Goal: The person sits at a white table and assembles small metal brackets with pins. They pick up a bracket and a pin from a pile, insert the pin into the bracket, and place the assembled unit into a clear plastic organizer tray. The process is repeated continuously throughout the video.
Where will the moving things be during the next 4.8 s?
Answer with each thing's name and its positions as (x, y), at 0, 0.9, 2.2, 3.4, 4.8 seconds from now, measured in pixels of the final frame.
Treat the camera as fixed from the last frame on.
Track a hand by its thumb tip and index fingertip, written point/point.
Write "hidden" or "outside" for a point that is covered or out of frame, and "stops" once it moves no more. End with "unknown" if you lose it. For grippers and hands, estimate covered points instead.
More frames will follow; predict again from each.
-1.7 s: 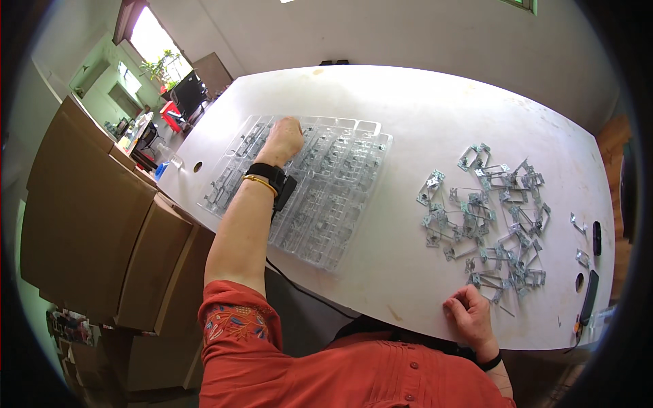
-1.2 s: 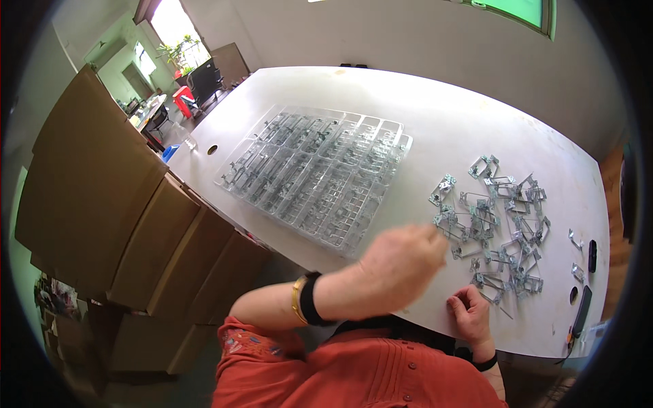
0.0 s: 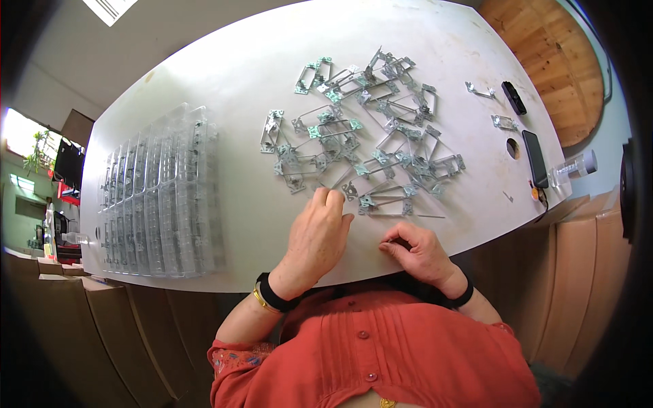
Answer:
rectangular metal bracket: (387, 194) (379, 189) (303, 249) (301, 250) (306, 244)
left hand: (347, 216)/(341, 203) (352, 196)/(351, 196) (280, 264)/(275, 255) (312, 281)/(294, 256) (299, 266)/(292, 258)
right hand: (382, 249)/(387, 244) (380, 245)/(385, 239) (359, 238)/(365, 233) (341, 241)/(338, 238) (326, 223)/(331, 213)

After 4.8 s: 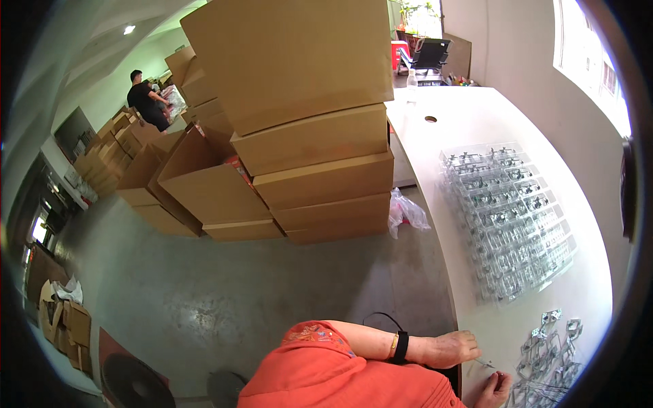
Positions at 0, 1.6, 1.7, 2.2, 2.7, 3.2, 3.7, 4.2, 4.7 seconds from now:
left hand: (463, 360)/(471, 355) (469, 360)/(488, 348) stops

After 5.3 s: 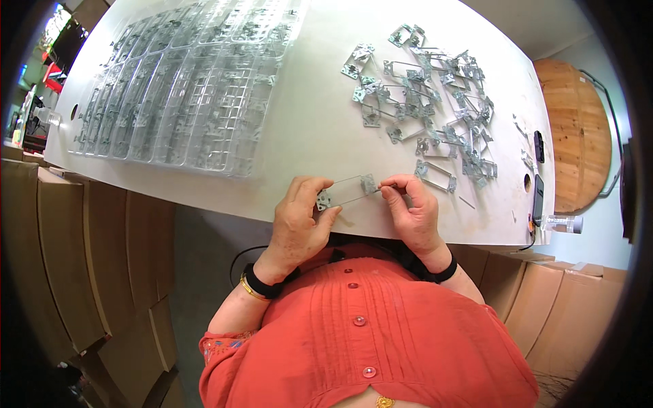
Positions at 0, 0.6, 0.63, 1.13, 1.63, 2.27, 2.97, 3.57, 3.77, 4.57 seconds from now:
small thin metal pin: (379, 188) (376, 187) (376, 187) (377, 187) (377, 188) (377, 188) (378, 190) (374, 194) (369, 199) (362, 207)
left hand: (334, 208)/(330, 182) (334, 208)/(330, 183) (334, 209)/(330, 183) (334, 208)/(329, 183) (335, 208)/(330, 182) (334, 208)/(330, 183) (335, 208)/(331, 182) (337, 196)/(337, 164) (335, 187)/(330, 158) (336, 180)/(328, 173)
right hand: (385, 188)/(387, 183) (382, 188)/(383, 183) (382, 188)/(383, 183) (382, 188)/(384, 183) (382, 189)/(384, 183) (383, 189)/(383, 184) (383, 190)/(387, 186) (379, 195)/(382, 193) (376, 200)/(378, 197) (367, 211)/(371, 206)

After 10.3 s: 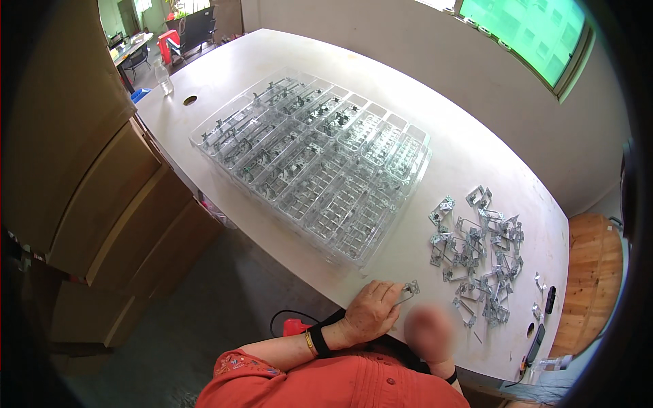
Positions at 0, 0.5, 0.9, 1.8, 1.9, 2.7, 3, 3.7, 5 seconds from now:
rectangular metal bracket: (403, 295) (403, 294) (403, 294) (394, 291) (394, 291) (400, 317) stops
small thin metal pin: hidden hidden hidden hidden (412, 315) (429, 311) (425, 307) stops
left hand: (397, 306)/(402, 282) (396, 306)/(402, 282) (396, 305)/(402, 282) (390, 299)/(395, 279) (389, 299)/(394, 278) (394, 322)/(407, 304) stops
right hand: (414, 316)/(417, 312) (415, 315)/(416, 311) (417, 313)/(418, 307) (416, 321)/(418, 314) (416, 321)/(418, 315) (432, 312)/(436, 309) (428, 309)/(431, 306) stops

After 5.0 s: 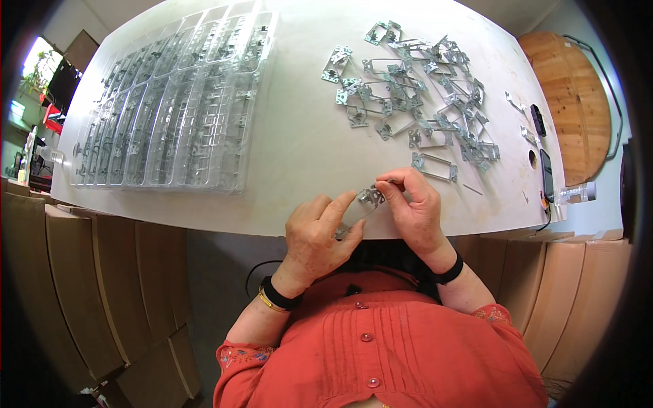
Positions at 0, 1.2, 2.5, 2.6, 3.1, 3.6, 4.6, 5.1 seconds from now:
small thin metal pin: (374, 186) (373, 186) (381, 193) stops
right hand: (379, 185)/(383, 180) (381, 187)/(381, 180) (388, 197)/(388, 189) (386, 198)/(387, 190) (385, 197)/(386, 188) (390, 197)/(390, 191) stops

